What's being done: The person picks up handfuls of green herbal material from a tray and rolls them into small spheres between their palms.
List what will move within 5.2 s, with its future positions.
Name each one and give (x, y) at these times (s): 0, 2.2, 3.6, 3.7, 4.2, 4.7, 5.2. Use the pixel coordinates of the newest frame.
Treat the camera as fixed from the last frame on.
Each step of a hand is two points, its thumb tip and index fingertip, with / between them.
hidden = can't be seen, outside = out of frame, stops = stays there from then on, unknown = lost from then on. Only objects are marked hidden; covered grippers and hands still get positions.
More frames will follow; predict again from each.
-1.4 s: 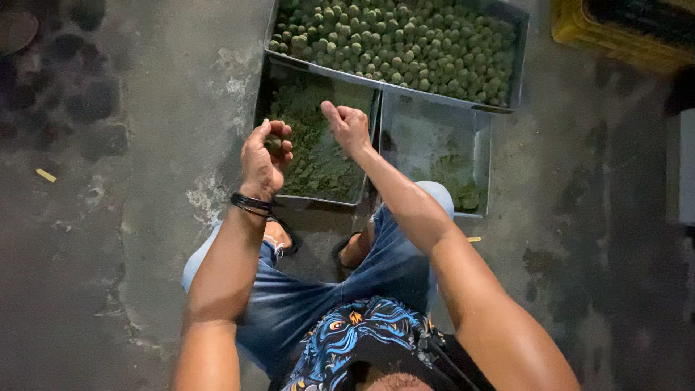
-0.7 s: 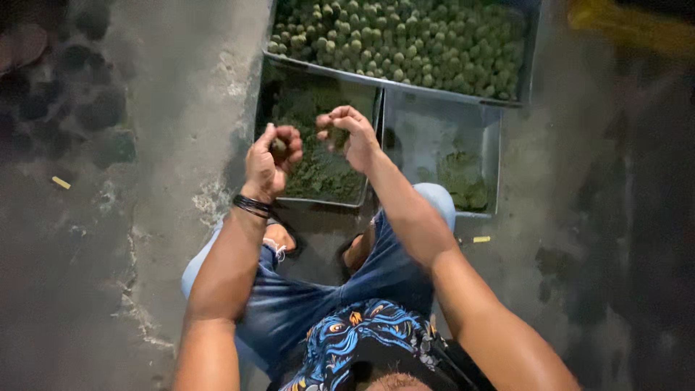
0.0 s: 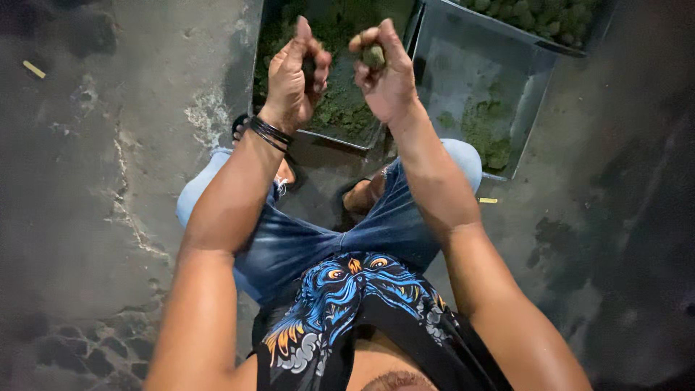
small green herbal ball: hidden hidden (347, 96) (342, 90) (339, 89) (372, 77) (363, 92)
left hand: (302, 27)/(314, 51) (339, 153)/(329, 108) (337, 64)/(327, 58) (339, 63)/(329, 60) (327, 63)/(329, 84) (334, 56)/(333, 75) (324, 50)/(332, 83)

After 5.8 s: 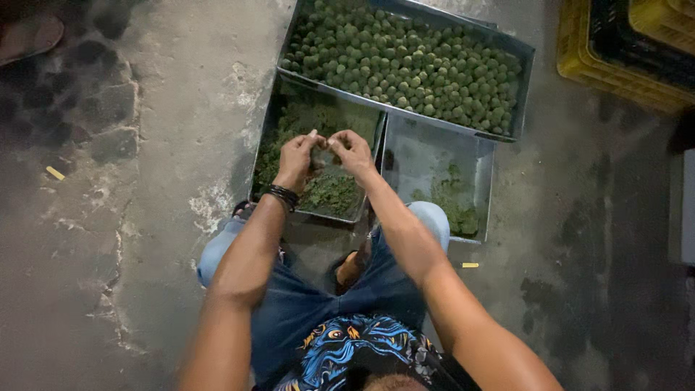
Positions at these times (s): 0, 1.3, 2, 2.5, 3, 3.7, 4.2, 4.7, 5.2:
small green herbal lump: (314, 163) (304, 160) (307, 152) (297, 153) (290, 145) (305, 142) (324, 143) (329, 141) (344, 147)
left hand: (312, 130)/(322, 143) (294, 127)/(306, 149) (302, 128)/(310, 137) (288, 127)/(299, 143) (278, 128)/(292, 139) (290, 120)/(306, 131) (311, 138)/(316, 135) (316, 136)/(315, 138) (312, 116)/(313, 117)
right hand: (332, 141)/(334, 142) (338, 129)/(335, 146) (335, 131)/(333, 136) (332, 136)/(329, 140) (346, 127)/(338, 133) (389, 101)/(377, 100) (319, 146)/(313, 131) (323, 141)/(323, 134) (340, 122)/(343, 137)

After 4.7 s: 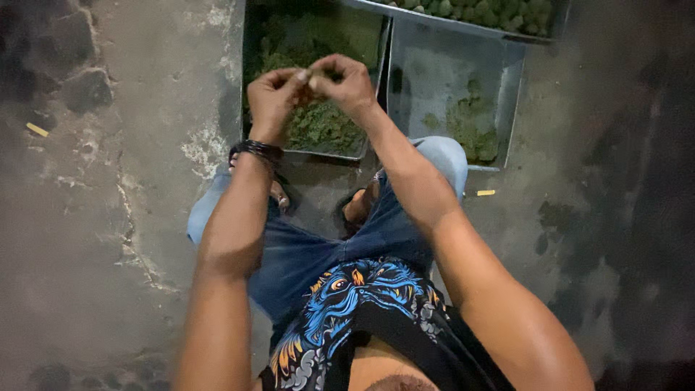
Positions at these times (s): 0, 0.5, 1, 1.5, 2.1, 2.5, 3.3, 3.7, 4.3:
small green herbal lump: (321, 79) (341, 85) (329, 86) (331, 87) (320, 105) hidden hidden hidden hidden
left hand: (305, 73)/(305, 75) (295, 49)/(297, 49) (288, 52)/(288, 53) (288, 54)/(290, 55) (290, 51)/(292, 53) (279, 50)/(282, 51) (316, 156)/(318, 147) (305, 149)/(310, 140) (292, 135)/(293, 124)
right hand: (314, 79)/(315, 70) (335, 52)/(340, 72) (327, 58)/(324, 70) (327, 59)/(323, 72) (307, 85)/(306, 96) (404, 11)/(394, 6) (333, 98)/(331, 79) (319, 90)/(304, 79) (335, 100)/(326, 90)

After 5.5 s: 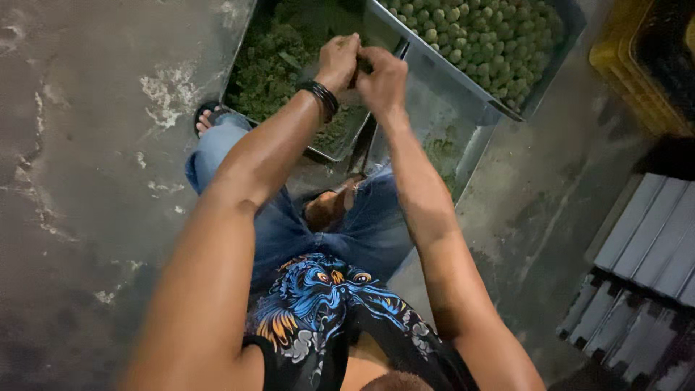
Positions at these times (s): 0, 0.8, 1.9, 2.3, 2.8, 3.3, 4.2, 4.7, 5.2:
crumbly handful of green herbal material: (359, 67) (353, 55) (330, 58) (311, 55) (313, 53) (321, 53) stops
small green herbal ball: hidden (377, 71) hidden hidden (360, 72) (369, 76) hidden hidden (365, 84)
left hand: (355, 33)/(357, 43) (349, 12)/(363, 39) (323, 17)/(341, 45) (301, 19)/(322, 43) (303, 18)/(324, 42) (312, 10)/(336, 38) stops
right hand: (361, 62)/(362, 47) (400, 24)/(388, 47) (401, 48)/(379, 71) (382, 41)/(371, 53) (371, 48)/(362, 52) (382, 50)/(370, 57) (377, 51)/(364, 80) (375, 54)/(361, 78) (373, 55)/(362, 68)

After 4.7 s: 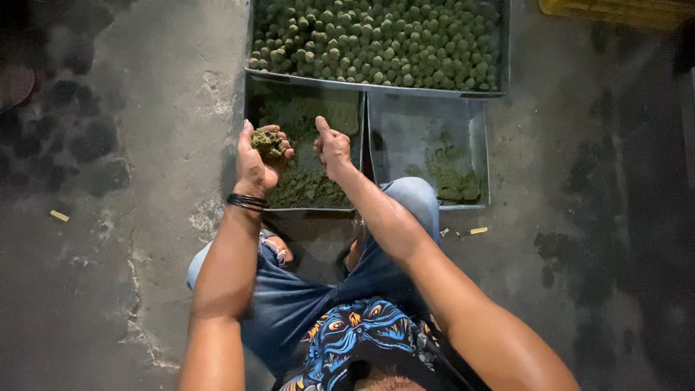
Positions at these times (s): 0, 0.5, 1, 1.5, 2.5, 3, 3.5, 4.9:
crumbly handful of green herbal material: (267, 144) (268, 145) (267, 144) (270, 145) (277, 142) hidden hidden (287, 155)
small green herbal ball: hidden (322, 146) (317, 145) (318, 143) (349, 97) hidden hidden hidden
left hand: (244, 122)/(273, 127) (244, 123)/(273, 128) (244, 123)/(272, 128) (245, 123)/(274, 129) (252, 121)/(282, 127) (283, 134)/(291, 141) (285, 140)/(288, 141) (276, 127)/(287, 150)
right hand: (318, 120)/(318, 142) (315, 123)/(314, 135) (314, 124)/(312, 135) (315, 123)/(312, 133) (359, 104)/(352, 107) (296, 149)/(290, 138) (295, 155)/(291, 148) (317, 125)/(320, 147)

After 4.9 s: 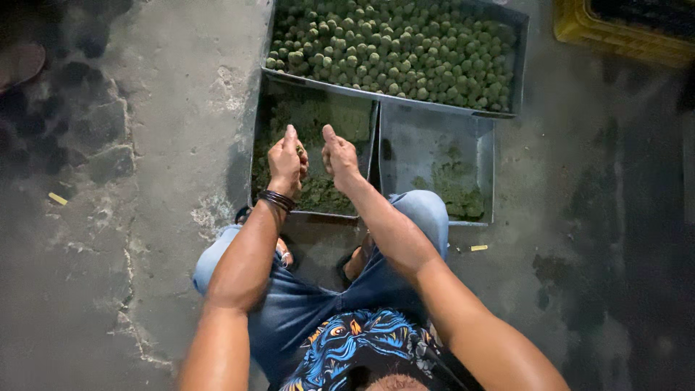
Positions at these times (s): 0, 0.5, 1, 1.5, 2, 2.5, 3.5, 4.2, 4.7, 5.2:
small green herbal ball: hidden hidden (333, 157) (331, 154) (331, 150) (331, 154) (326, 156) (319, 169) (322, 172) hidden
left hand: (290, 125)/(299, 149) (285, 128)/(294, 141) (278, 127)/(294, 136) stops
right hand: (330, 126)/(331, 148) (332, 127)/(332, 147) (331, 133)/(328, 142) (331, 134)/(327, 143) (330, 135)/(328, 139) (327, 137)/(327, 141) (321, 140)/(320, 142) (314, 142)/(318, 162) (318, 144)/(321, 162) (316, 155)/(320, 171)

